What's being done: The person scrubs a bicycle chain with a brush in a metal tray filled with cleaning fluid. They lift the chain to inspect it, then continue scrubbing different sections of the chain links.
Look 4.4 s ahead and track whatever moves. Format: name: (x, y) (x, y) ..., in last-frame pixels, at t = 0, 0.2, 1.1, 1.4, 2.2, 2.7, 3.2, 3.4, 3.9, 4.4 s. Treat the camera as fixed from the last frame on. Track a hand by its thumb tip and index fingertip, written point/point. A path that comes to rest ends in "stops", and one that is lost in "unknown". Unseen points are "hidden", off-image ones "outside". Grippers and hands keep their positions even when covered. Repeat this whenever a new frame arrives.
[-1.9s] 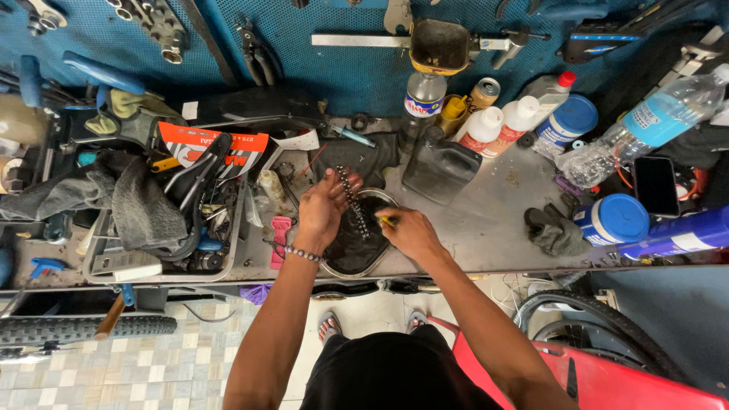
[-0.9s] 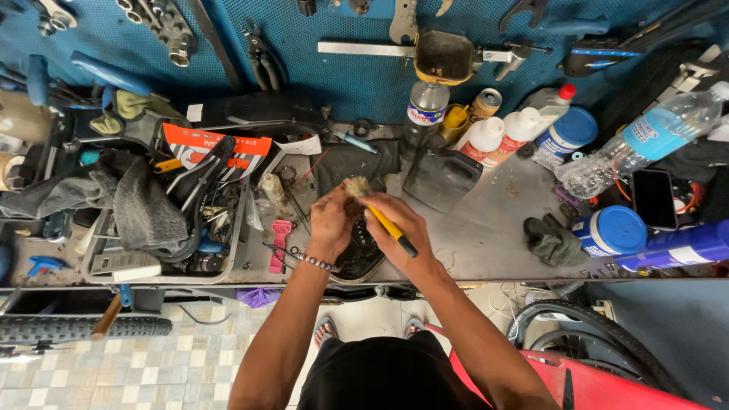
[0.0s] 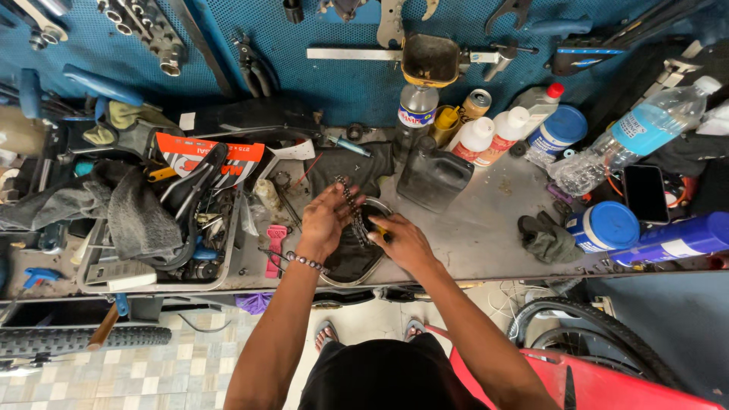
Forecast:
metal bicycle chain: (355, 214) (358, 215) (356, 228) (352, 209) (362, 226) (361, 233) (356, 233) (351, 208) (357, 215) (361, 215)
yellow-handled brush: (380, 231) (391, 224) (383, 235) (384, 238) (389, 236) (382, 214) (377, 231) (383, 244) (391, 231) (381, 231)
right hand: (371, 236)/(371, 220) (379, 230)/(375, 212) (369, 232)/(370, 215) (372, 240)/(369, 224) (376, 240)/(378, 224) (372, 218)/(372, 200) (367, 229)/(368, 215) (372, 248)/(373, 232) (379, 232)/(378, 217) (371, 228)/(373, 218)

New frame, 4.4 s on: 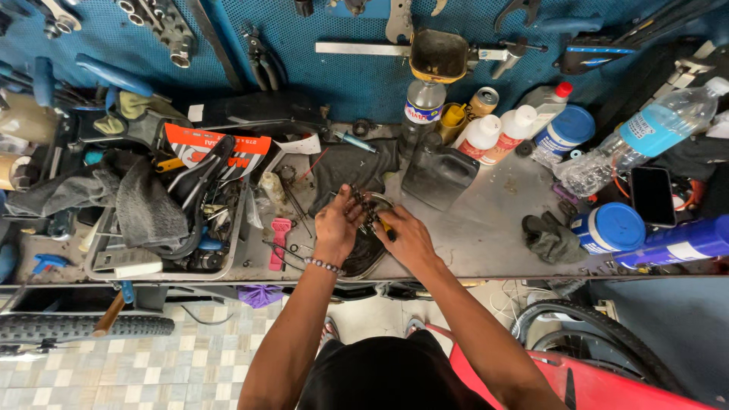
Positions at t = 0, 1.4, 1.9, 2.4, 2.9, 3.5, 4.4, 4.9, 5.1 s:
metal bicycle chain: (367, 212) (359, 211) (361, 204) (368, 212) (357, 201) (361, 220) (350, 225) (354, 228) (350, 219)
yellow-handled brush: (386, 228) (386, 229) (370, 209) (396, 223) (388, 234) (382, 223) (385, 222) (388, 209) (378, 235)
right hand: (377, 225)/(379, 215) (378, 233)/(377, 214) (364, 210)/(368, 202) (389, 229)/(384, 214) (377, 236)/(376, 219) (373, 223)/(371, 205) (372, 226)/(372, 215) (372, 210)/(374, 191) (365, 238)/(364, 219)

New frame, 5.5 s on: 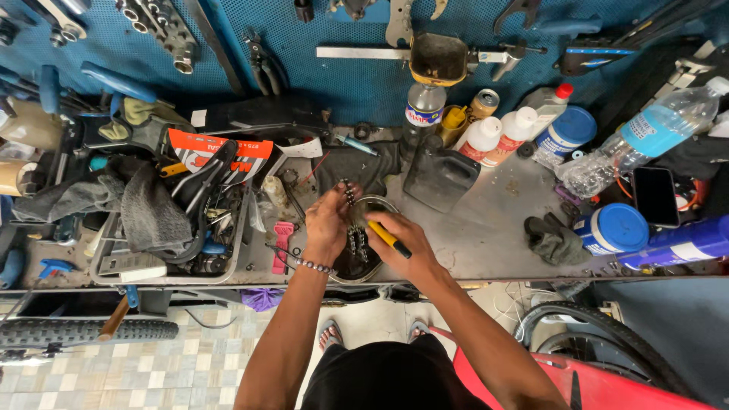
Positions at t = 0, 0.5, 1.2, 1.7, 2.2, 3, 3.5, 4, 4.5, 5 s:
metal bicycle chain: (352, 225) (365, 215) (357, 224) (358, 230) (356, 227) (361, 228) (360, 222) (355, 230) (354, 239) (352, 208)
yellow-handled brush: (380, 232) (390, 213) (379, 233) (374, 203) (384, 225) (376, 208) (382, 194) (386, 216) (376, 218) (380, 237)
left hand: (338, 191)/(347, 189) (351, 195)/(359, 194) (338, 195)/(343, 193) (346, 186)/(350, 182) (336, 186)/(342, 181) (342, 182)/(349, 181) (353, 196)/(354, 187) (338, 181)/(347, 182) (340, 182)/(353, 188) (332, 171)/(347, 177)
right hand: (366, 231)/(367, 213) (377, 209)/(378, 200) (365, 237)/(368, 223) (361, 206)/(364, 186) (371, 226)/(372, 207) (361, 206)/(365, 197) (363, 197)/(366, 187) (373, 221)/(372, 200) (365, 215)/(363, 197) (366, 237)/(363, 217)

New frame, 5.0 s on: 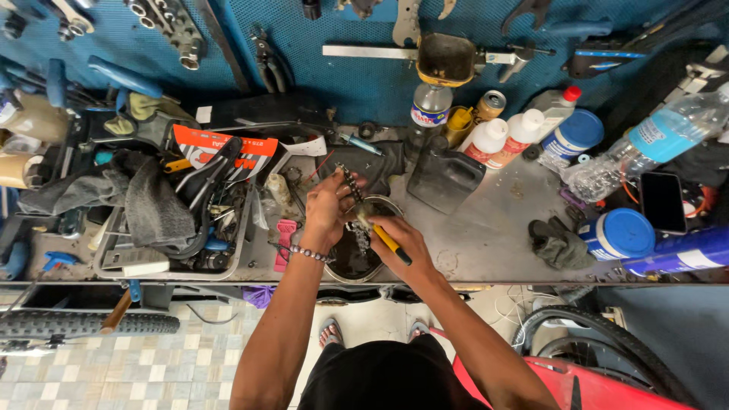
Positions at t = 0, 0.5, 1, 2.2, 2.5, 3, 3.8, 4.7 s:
metal bicycle chain: (357, 206) (355, 212) (355, 215) (364, 227) (363, 226) (350, 218) (354, 226) (358, 227)
yellow-handled brush: (384, 236) (391, 228) (384, 239) (395, 226) (398, 230) (381, 244) (392, 242) (393, 227)
left hand: (338, 169)/(353, 175) (335, 170)/(349, 175) (333, 167)/(348, 176) (357, 190)/(367, 196) (345, 196)/(358, 196) (330, 191)/(345, 192) (337, 192)/(351, 192) (335, 198)/(346, 198)
right hand: (371, 235)/(368, 215) (379, 227)/(378, 208) (372, 237)/(370, 219) (377, 221)/(377, 209) (390, 236)/(383, 218) (374, 253)/(370, 234) (381, 247)/(379, 225) (387, 236)/(386, 219)

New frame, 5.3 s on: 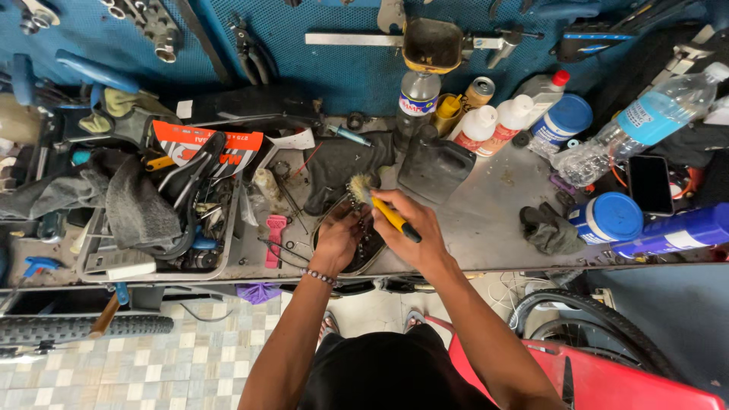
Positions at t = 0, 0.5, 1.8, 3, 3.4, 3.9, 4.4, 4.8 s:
metal bicycle chain: (359, 224) (358, 229) (361, 216) (357, 218) (349, 221) (344, 194) (360, 214) (362, 224)
yellow-handled brush: (386, 211) (379, 215) (369, 207) (377, 211) (374, 218) (377, 235) (400, 219) (382, 223)
left hand: (355, 213)/(355, 201) (339, 176)/(356, 174) (349, 200)/(347, 187) (332, 171)/(350, 179) (334, 171)/(350, 177) (330, 172)/(347, 176) (351, 195)/(355, 190) (331, 176)/(357, 181)
right hand: (375, 212)/(376, 192) (370, 222)/(370, 200) (361, 206)/(366, 200) (368, 220)/(367, 196) (366, 223)/(368, 203) (368, 240)/(366, 219) (391, 223)/(392, 209) (371, 224)/(371, 205)

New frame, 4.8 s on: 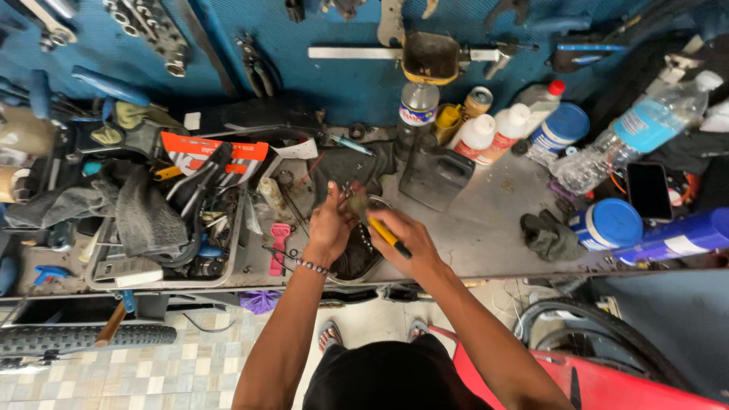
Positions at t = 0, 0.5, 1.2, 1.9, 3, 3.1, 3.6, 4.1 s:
metal bicycle chain: (362, 230) (353, 215) (360, 215) (361, 209) (350, 223) (349, 219) (344, 222) (348, 232)
yellow-handled brush: (380, 228) (381, 233) (371, 211) (375, 203) (389, 222) (392, 218) (374, 237) (374, 232)
left hand: (331, 183)/(357, 188) (332, 188)/(349, 189) (351, 198)/(363, 194) (340, 188)/(355, 192) (339, 193)/(348, 187) (328, 190)/(344, 192) (325, 187)/(344, 191) (330, 184)/(348, 188)
right hand: (370, 229)/(369, 210) (371, 235)/(370, 216) (365, 210)/(369, 201) (360, 200)/(367, 189) (383, 229)/(380, 215) (379, 226)/(375, 207) (360, 235)/(357, 216) (361, 230)/(358, 212)

